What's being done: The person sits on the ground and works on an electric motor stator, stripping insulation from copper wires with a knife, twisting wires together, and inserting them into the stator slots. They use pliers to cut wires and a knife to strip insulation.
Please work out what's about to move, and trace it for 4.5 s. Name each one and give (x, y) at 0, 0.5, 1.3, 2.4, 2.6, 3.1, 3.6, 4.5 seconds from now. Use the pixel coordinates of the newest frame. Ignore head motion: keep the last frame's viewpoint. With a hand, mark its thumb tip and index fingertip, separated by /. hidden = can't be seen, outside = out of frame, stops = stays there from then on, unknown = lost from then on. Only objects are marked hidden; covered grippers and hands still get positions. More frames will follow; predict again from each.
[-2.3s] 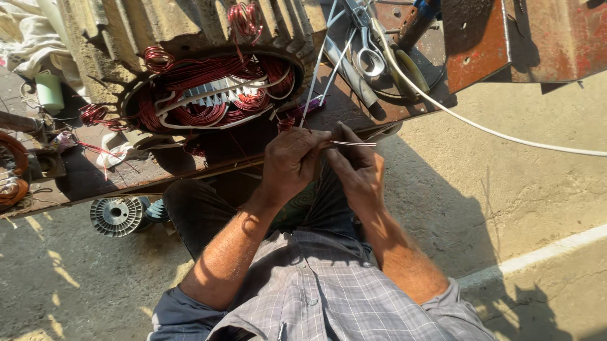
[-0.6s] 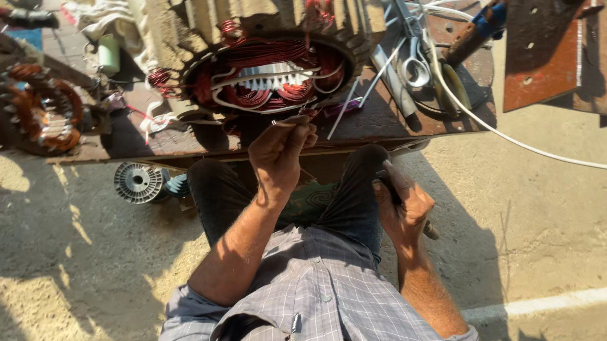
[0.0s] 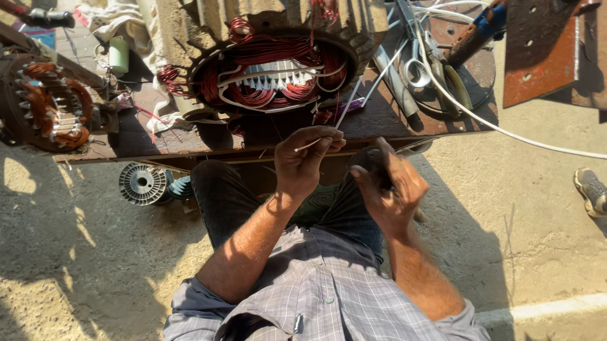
knife with black handle and red blade: (410, 207) (419, 191) (424, 189) (452, 167) (425, 136) (409, 74) (380, 93) (335, 122)
copper lead wire with stripped end: (307, 145) (351, 149) (337, 153) (313, 117) (324, 146) (324, 151) (324, 151) (328, 156)
copper lead wire with stripped end: hidden hidden hidden (284, 146) (287, 153) (293, 166) stops
left hand: (328, 139)/(333, 131) (350, 138)/(356, 133) (338, 140)/(343, 138) (307, 138)/(313, 126) (317, 161)/(316, 158) (305, 178)/(305, 176) (310, 174)/(310, 169) (340, 177)/(347, 181)
right hand: (352, 165)/(376, 139) (350, 166)/(366, 148) (349, 187)/(372, 164) (376, 175)/(357, 159) (355, 195)/(332, 189) (375, 161)/(362, 158) (343, 154)/(340, 151) (411, 65)/(408, 64)

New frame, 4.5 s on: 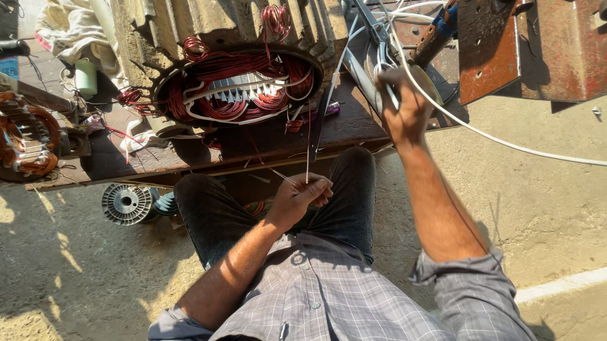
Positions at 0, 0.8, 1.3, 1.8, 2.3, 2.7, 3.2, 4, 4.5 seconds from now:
large metal scissors: (381, 45) (381, 45) (381, 45) (359, 50) (384, 108) (375, 212) (354, 216) (379, 203) (388, 191)
white insulation sleeve: hidden (322, 137) (328, 138) (322, 145) (333, 147) (330, 143) (331, 146) (346, 141) (342, 155)
left hand: (323, 181)/(331, 184) (311, 148)/(324, 146) (318, 160)/(330, 155) (315, 166)/(324, 153) (311, 178)/(319, 180) (304, 176)/(308, 169) (301, 178)/(292, 172) (333, 154)/(336, 165) (324, 176)/(331, 175)
right hand: (380, 67)/(377, 66) (388, 62)/(389, 60) (374, 46)/(382, 49) (349, 48)/(361, 31) (390, 134)/(399, 122) (381, 242)/(380, 239) (360, 244)/(371, 242) (382, 229)/(393, 230) (390, 217)/(399, 217)

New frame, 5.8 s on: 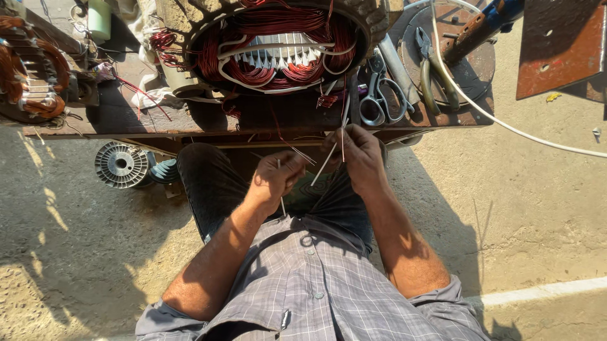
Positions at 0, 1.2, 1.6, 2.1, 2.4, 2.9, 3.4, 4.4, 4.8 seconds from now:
white insulation sleeve: (324, 165) (314, 184) (325, 207) (325, 206) (323, 204) (292, 155) (271, 120) stops
white insulation sleeve piece: (281, 187) (267, 183) (277, 181) (278, 180) (278, 180) (272, 197) (260, 164) (316, 174) (359, 187)
copper lead wire with stripped end: (342, 140) (342, 140) (342, 140) (342, 140) (342, 140) (342, 140) (342, 140) (346, 137) (356, 155)
copper lead wire with stripped end: (300, 153) (288, 163) (304, 162) (304, 160) (304, 160) (291, 164) (279, 168) stops
left hand: (302, 153)/(306, 166) (287, 154)/(292, 153) (299, 152)/(305, 156) (301, 151)/(307, 153) (300, 151)/(306, 150) (277, 150)/(289, 153) (276, 109)/(282, 118) (327, 109)/(345, 114) (345, 114)/(353, 127)
right hand: (338, 131)/(330, 139) (304, 165)/(303, 169) (316, 195)/(319, 199) (315, 191)/(316, 194) (314, 188)/(315, 191) (280, 132)/(281, 139) (306, 144)/(310, 135) (320, 187)/(324, 190) (361, 200)/(360, 206)

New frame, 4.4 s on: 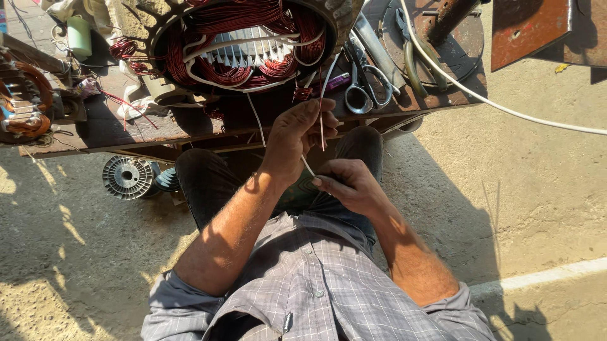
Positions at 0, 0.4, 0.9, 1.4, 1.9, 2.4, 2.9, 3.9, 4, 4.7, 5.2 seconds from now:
white insulation sleeve piece: (309, 169) (355, 178) (352, 186) (356, 187) (353, 184) (351, 187) (351, 184) (323, 101) (329, 99) stops
copper lead wire with stripped end: (322, 128) (336, 147) (333, 139) (334, 142) (334, 142) (333, 142) (333, 141) (336, 148) (351, 146) stops
left hand: (310, 102)/(331, 105) (332, 105)/(341, 117) (340, 145)/(348, 147) (338, 140)/(346, 140) (338, 140)/(344, 140) (337, 141)/(342, 141) (337, 142)/(343, 140) (314, 118)/(326, 124) (315, 116)/(328, 125) (238, 84)/(226, 58) (217, 9)/(209, 5)
right hand: (315, 181)/(319, 184) (358, 191)/(358, 197) (358, 202)/(359, 207) (361, 204)/(366, 206) (359, 202)/(362, 205) (358, 199)/(358, 205) (357, 197)/(357, 202) (320, 77)/(319, 85) (318, 66)/(316, 70) outside/(349, 10) (337, 50)/(343, 25)

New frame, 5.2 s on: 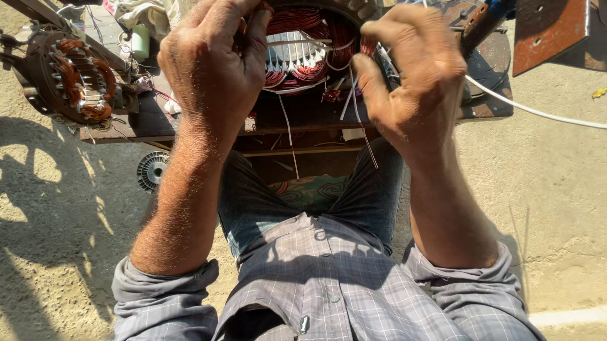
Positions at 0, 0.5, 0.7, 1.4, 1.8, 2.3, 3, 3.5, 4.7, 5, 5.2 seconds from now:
red copper wire bundle: (368, 43) (308, 64) (312, 103) (317, 175) (300, 150) (296, 144) (305, 155) (343, 143) stops
red copper wire bundle: hidden hidden hidden hidden hidden hidden hidden hidden (225, 91) (223, 157) (226, 189)
left hand: (262, 13)/(255, 9) (298, 92)/(293, 71) (313, 141)/(310, 110) (271, 95)/(280, 101) (298, 47)/(310, 56) (297, 196)/(308, 184) (200, 78)/(180, 53) unknown
right hand: (364, 53)/(371, 28) (322, 71)/(307, 64) (288, 44)/(284, 53) (303, 112)/(288, 89) (291, 261)/(276, 250) (300, 48)/(293, 40) (320, 211)/(312, 209) (278, 194)/(273, 185) (222, 114)/(223, 96) (234, 240)/(226, 209) (259, 318)/(240, 294)

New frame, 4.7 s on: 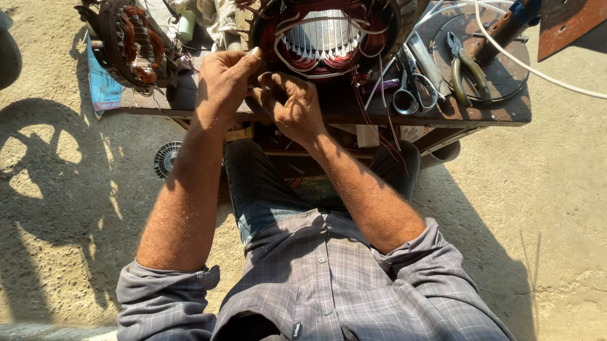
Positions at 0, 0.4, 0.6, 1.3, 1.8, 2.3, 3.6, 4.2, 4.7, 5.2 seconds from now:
red copper wire bundle: (367, 118) (367, 118) (367, 118) (367, 118) (367, 118) (367, 118) (367, 118) (324, 106) (288, 90) (269, 80)
red copper wire bundle: (258, 71) (250, 131) (250, 159) (266, 113) (308, 179) (256, 167) (267, 144) (270, 90) (258, 93) (257, 83)
left hand: (260, 42)/(266, 56) (262, 43)/(269, 53) (256, 53)/(267, 54) (262, 141)/(273, 129) (254, 186)/(267, 181) (260, 47)/(268, 56) (235, 130)/(250, 118) (304, 93)/(287, 78) (273, 108)/(279, 92) (257, 103)/(258, 84)
right hand: (253, 92)/(256, 75) (251, 209)/(246, 181) (269, 285)/(252, 261) (269, 69)/(258, 80) (269, 85)/(261, 81) (291, 238)/(270, 223) (284, 222)/(277, 217) (325, 147)/(327, 111) (365, 167)/(367, 154) (416, 74)/(419, 77)

